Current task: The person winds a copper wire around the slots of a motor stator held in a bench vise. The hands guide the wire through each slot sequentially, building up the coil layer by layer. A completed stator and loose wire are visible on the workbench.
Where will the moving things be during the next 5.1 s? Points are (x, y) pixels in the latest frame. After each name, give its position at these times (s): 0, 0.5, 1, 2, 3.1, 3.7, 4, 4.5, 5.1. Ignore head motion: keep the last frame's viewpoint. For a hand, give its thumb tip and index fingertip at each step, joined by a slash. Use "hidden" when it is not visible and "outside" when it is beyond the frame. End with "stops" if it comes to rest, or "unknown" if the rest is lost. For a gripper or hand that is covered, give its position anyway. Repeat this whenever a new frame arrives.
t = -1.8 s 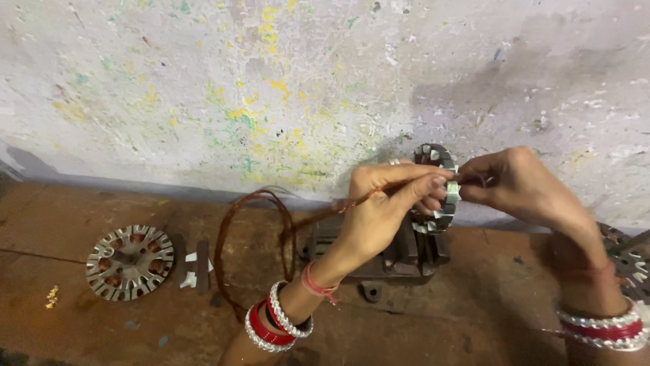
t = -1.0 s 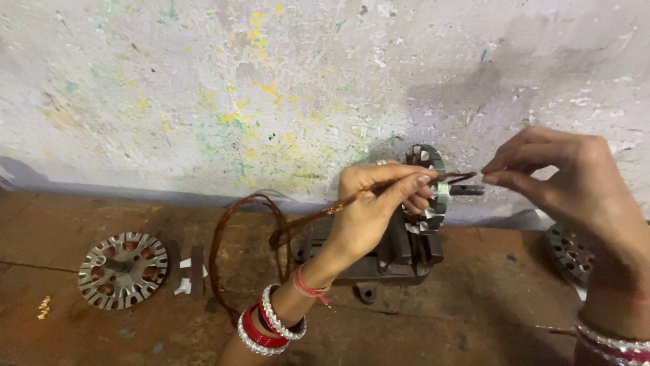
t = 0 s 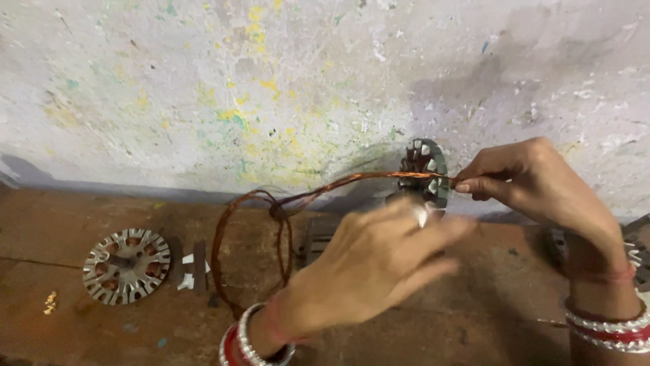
copper wire coil: (361, 177) (360, 164) (352, 163) (353, 166) (356, 171) (363, 173) (368, 170) (370, 174) (369, 169)
left hand: (446, 272)/(453, 225) (433, 201)/(431, 196) (426, 197)/(422, 192) (428, 199)/(426, 192) (428, 193)/(425, 188) (433, 196)/(432, 191) (436, 198)/(435, 190) (433, 195)/(434, 188) (432, 198)/(431, 195)
right hand: (465, 184)/(466, 180) (463, 204)/(456, 196) (464, 201)/(458, 194) (461, 197)/(453, 194) (456, 205)/(452, 182) (449, 201)/(447, 191) (456, 196)/(456, 194) (492, 193)/(482, 168) (484, 180)/(485, 180)

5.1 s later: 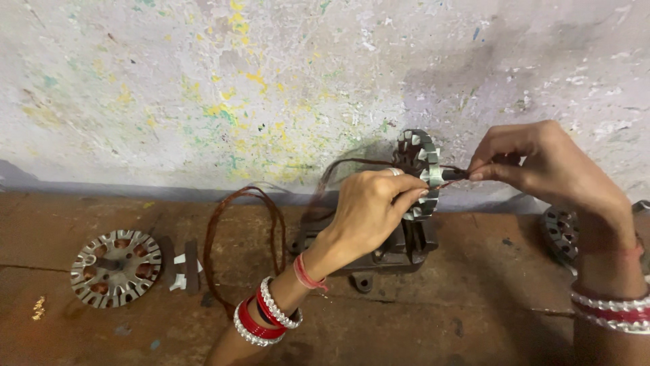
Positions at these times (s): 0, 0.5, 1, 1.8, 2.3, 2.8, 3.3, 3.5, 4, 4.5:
right hand: (474, 172)/(476, 171) (466, 191)/(465, 175) (463, 182)/(456, 169) (493, 190)/(476, 150) (452, 186)/(447, 177) (450, 187)/(445, 179) (449, 192)/(442, 184) (446, 193)/(442, 186) (447, 192)/(447, 189) (441, 192)/(443, 189)

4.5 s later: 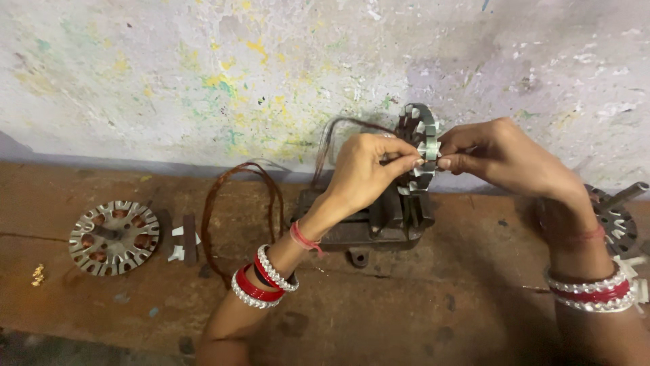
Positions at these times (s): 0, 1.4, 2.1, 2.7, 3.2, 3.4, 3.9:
copper wire coil: (351, 127) (341, 126) (338, 129) (334, 130) (338, 127) (341, 129) (347, 124)

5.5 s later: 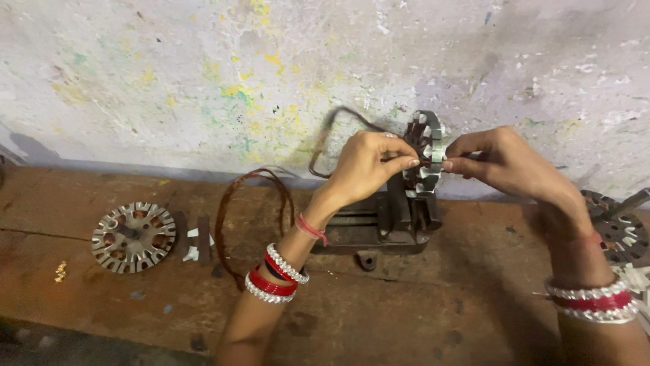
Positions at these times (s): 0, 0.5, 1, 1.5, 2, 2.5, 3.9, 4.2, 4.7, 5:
copper wire coil: (348, 130) (351, 132) (357, 133) (361, 126) (336, 129) (327, 145) (364, 179) (353, 170) (353, 175) (359, 178)
left hand: (413, 163)/(415, 157) (414, 161)/(416, 154) (417, 161)/(418, 153) (422, 161)/(422, 156) (402, 157)/(396, 151) (409, 153)/(405, 138) (400, 138)/(407, 115) (417, 155)/(411, 138) (414, 161)/(409, 150) (409, 158)/(408, 151)
right hand: (446, 167)/(448, 169) (447, 167)/(449, 169) (450, 163)/(447, 161) (455, 165)/(457, 166) (453, 165)/(451, 166) (450, 166)/(447, 163) (454, 158)/(446, 154) stops

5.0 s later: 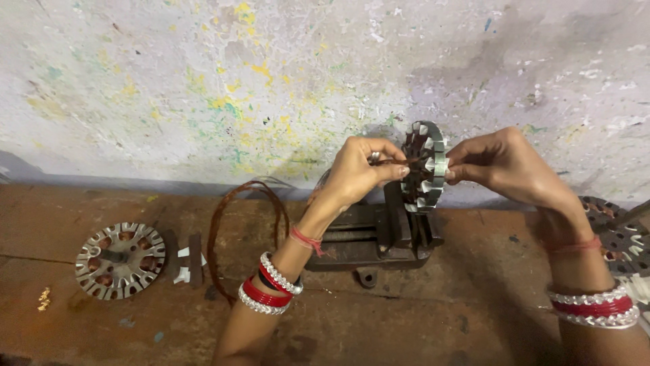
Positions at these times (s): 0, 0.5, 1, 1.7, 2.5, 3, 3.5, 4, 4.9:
copper wire coil: (355, 191) (355, 197) (362, 205) (362, 212) (412, 245) (439, 234) (455, 226) (451, 227) (445, 226)
left hand: (406, 170)/(405, 163) (399, 173)/(403, 160) (389, 169)/(396, 163) (384, 160)/(391, 159) (418, 176)/(428, 136) (411, 171)/(421, 153) (422, 167)/(423, 161) stops
right hand: (455, 170)/(447, 169) (451, 168)/(442, 164) (436, 160)/(436, 156) (394, 184)/(407, 186) (421, 158)/(411, 163) (435, 145)/(418, 157) (458, 140)/(436, 150) (507, 114)/(490, 150) (438, 174)/(445, 131)

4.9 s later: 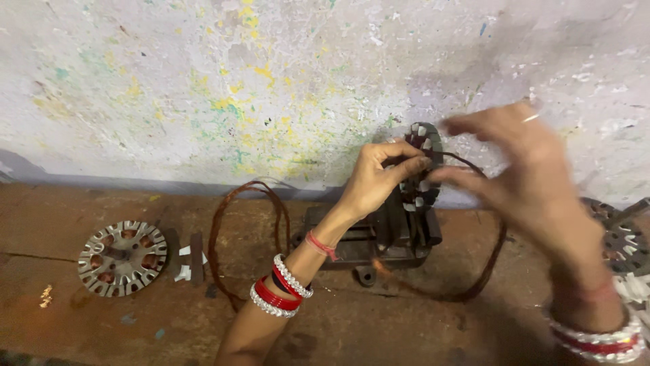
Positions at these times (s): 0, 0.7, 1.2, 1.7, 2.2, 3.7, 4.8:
left hand: (422, 163)/(426, 161) (420, 165)/(424, 164) (417, 159)/(422, 156) (417, 161)/(419, 154) (417, 160)/(422, 146) stops
right hand: (438, 174)/(445, 132) (444, 153)/(438, 151) (458, 150)/(453, 147) (457, 151)/(450, 146) (458, 158)/(452, 150) (457, 157)/(451, 149) (451, 162)/(449, 153)

